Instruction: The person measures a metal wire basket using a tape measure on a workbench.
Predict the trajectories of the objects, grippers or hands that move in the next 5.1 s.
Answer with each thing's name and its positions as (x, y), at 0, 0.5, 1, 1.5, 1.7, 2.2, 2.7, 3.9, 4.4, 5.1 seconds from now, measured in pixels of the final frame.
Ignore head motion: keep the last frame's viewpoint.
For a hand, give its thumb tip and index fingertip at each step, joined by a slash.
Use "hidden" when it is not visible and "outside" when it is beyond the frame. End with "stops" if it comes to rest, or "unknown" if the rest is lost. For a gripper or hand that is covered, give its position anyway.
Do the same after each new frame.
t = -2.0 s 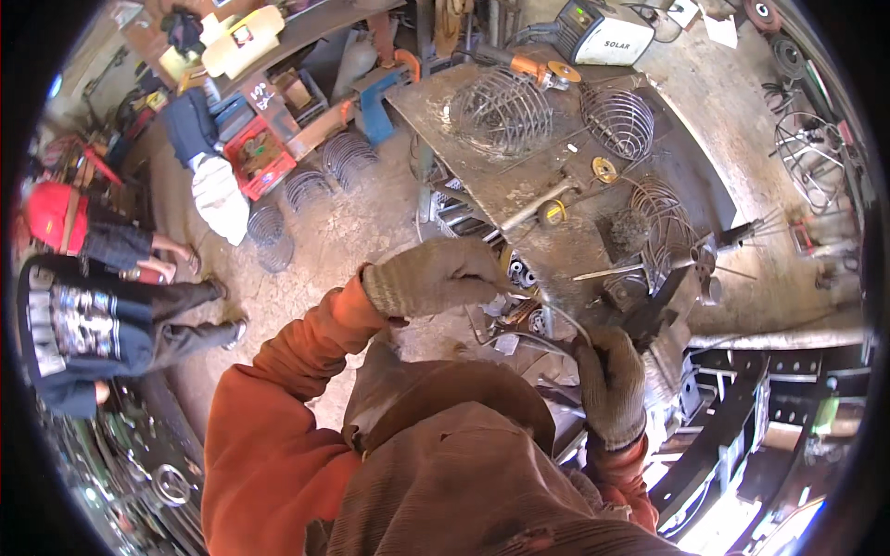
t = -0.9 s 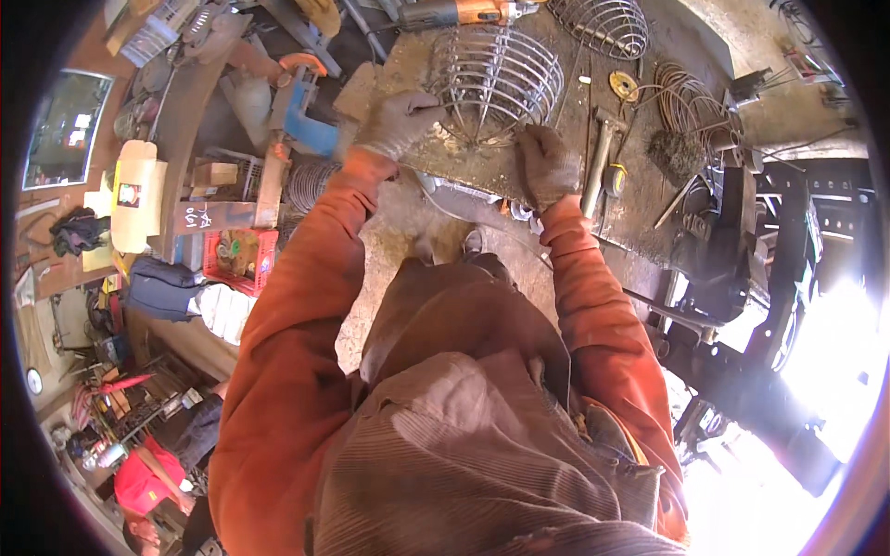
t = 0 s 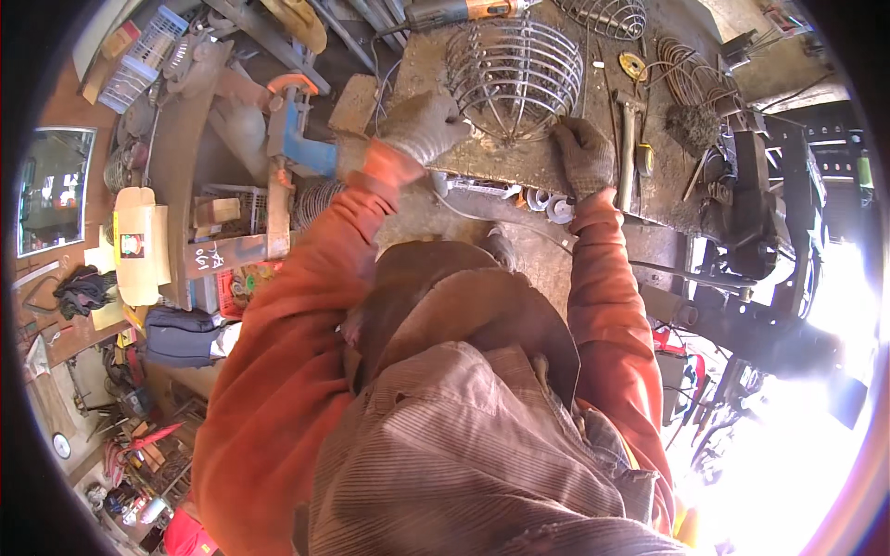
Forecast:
curved metal rod: (512, 114) (514, 103) (514, 105) (506, 102) (503, 109) (505, 114) (513, 117) (500, 114) (497, 107) (502, 90)
white chalk piece: (598, 64) (598, 64) (598, 64) (598, 64) (598, 64) (598, 64) (598, 64) (600, 62) (591, 57) (575, 48)
white chalk piece: hidden hidden hidden (460, 117) (447, 131) hidden hidden (433, 135) (432, 121) (433, 127)
left hand: (466, 130)/(451, 123) (471, 116)/(457, 111) (466, 116)/(454, 112) (468, 127)/(450, 120) (450, 134)/(440, 129) (452, 127)/(441, 119) (466, 126)/(458, 124) (436, 135)/(438, 122) (447, 132)/(440, 109) (441, 129)/(438, 112)
right hand: (556, 128)/(558, 122) (552, 131)/(558, 123) (554, 134)/(559, 125) (573, 190)/(576, 182) (569, 196)/(572, 189) (574, 161)/(572, 152) (557, 140)/(559, 137) (602, 73)/(602, 62) (593, 78)/(598, 73) (579, 56)/(574, 53)

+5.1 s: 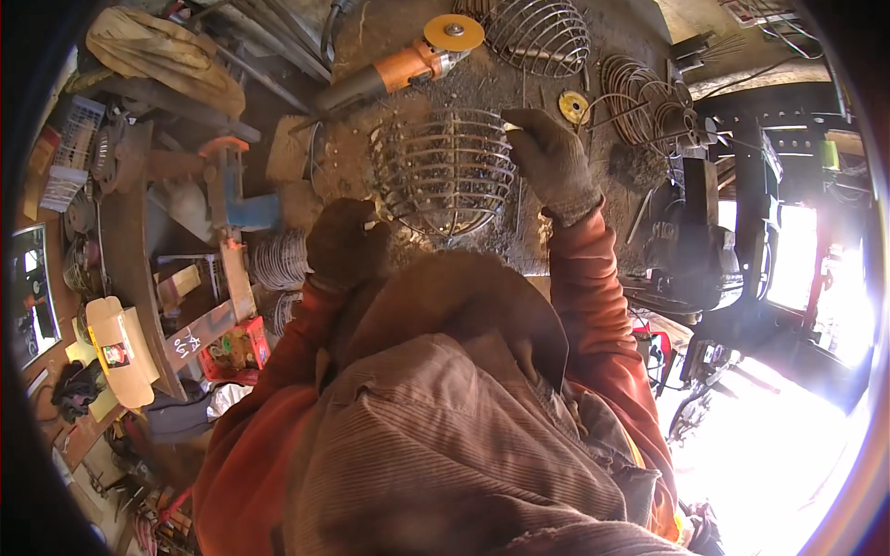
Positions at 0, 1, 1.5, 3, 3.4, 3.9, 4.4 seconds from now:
white chalk piece: (510, 126) (522, 148) (510, 167) (508, 184) stops
right hand: (514, 131)/(509, 124) (521, 156)/(515, 150) (512, 177)/(506, 168) (508, 192)/(503, 189) stops

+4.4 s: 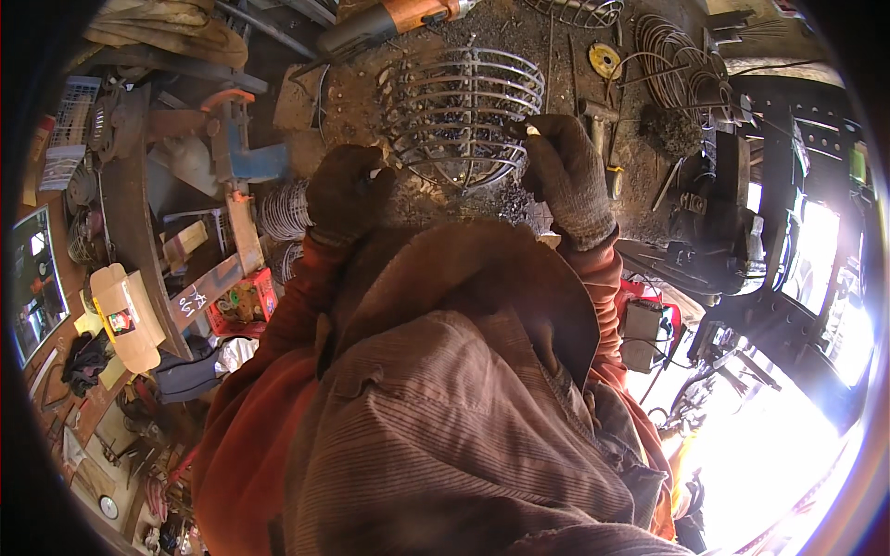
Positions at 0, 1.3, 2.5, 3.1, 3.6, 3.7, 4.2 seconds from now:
curved metal rod: (448, 126) (443, 160) (457, 156) stops
white chalk piece: (533, 131) (520, 158) hidden hidden hidden hidden hidden
left hand: (385, 171)/(376, 158) (382, 170)/(377, 153) (379, 170)/(376, 158) (403, 173)/(395, 160) stops
right hand: (532, 139)/(525, 134) (521, 166)/(517, 155) (536, 181)/(530, 164) (521, 177)/(520, 164) stops

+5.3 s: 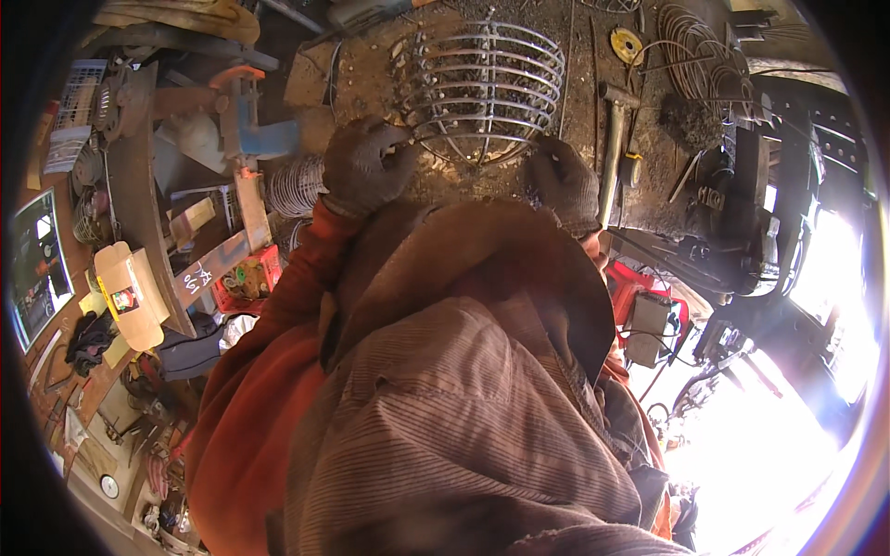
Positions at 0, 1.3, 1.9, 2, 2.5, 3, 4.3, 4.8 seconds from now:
white chalk piece: hidden (541, 128) (558, 117) (564, 108) (564, 65) (554, 87) (546, 117) (536, 126)
right hand: (537, 158)/(536, 144) (537, 138)/(544, 120) (556, 128)/(556, 109) (563, 119)/(559, 99) (567, 76)/(559, 69) (563, 95)/(552, 90) (554, 124)/(542, 122) (544, 135)/(537, 118)

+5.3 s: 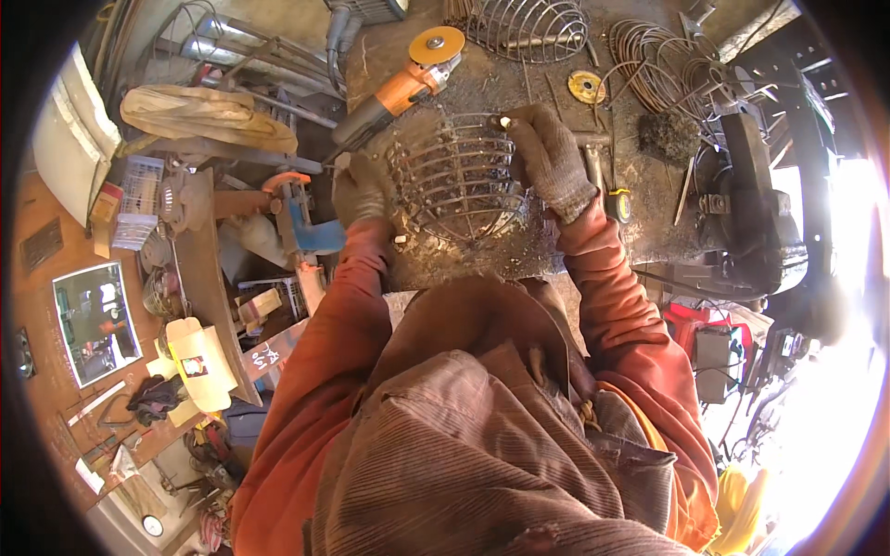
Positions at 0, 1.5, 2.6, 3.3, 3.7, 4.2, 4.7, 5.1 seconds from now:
curved metal rod: (442, 143) (446, 163) (449, 166) (446, 167) (452, 170) (453, 175) stops
white chalk piece: (505, 122) (507, 165) (510, 178) (511, 177) (518, 178) (512, 191) (525, 195) (521, 197)
left hand: (358, 154)/(349, 168) (377, 143)/(357, 161) stops
right hand: (515, 127)/(508, 126) (516, 170)/(513, 171) (515, 185)/(509, 177) (516, 183)/(508, 177) (524, 185)/(514, 173) (519, 196)/(512, 186) (529, 202)/(520, 193) (525, 203)/(515, 195)

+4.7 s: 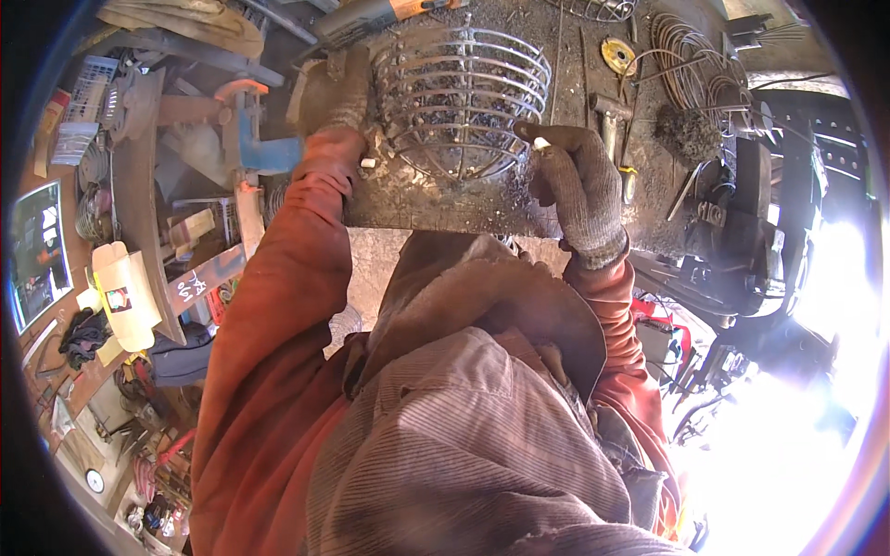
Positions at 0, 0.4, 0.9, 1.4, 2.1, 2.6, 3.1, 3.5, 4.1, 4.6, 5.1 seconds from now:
curved metal rod: (451, 107) (451, 106) (449, 107) (451, 106) (446, 107) (445, 107) (447, 107) (445, 107) (447, 136) stops

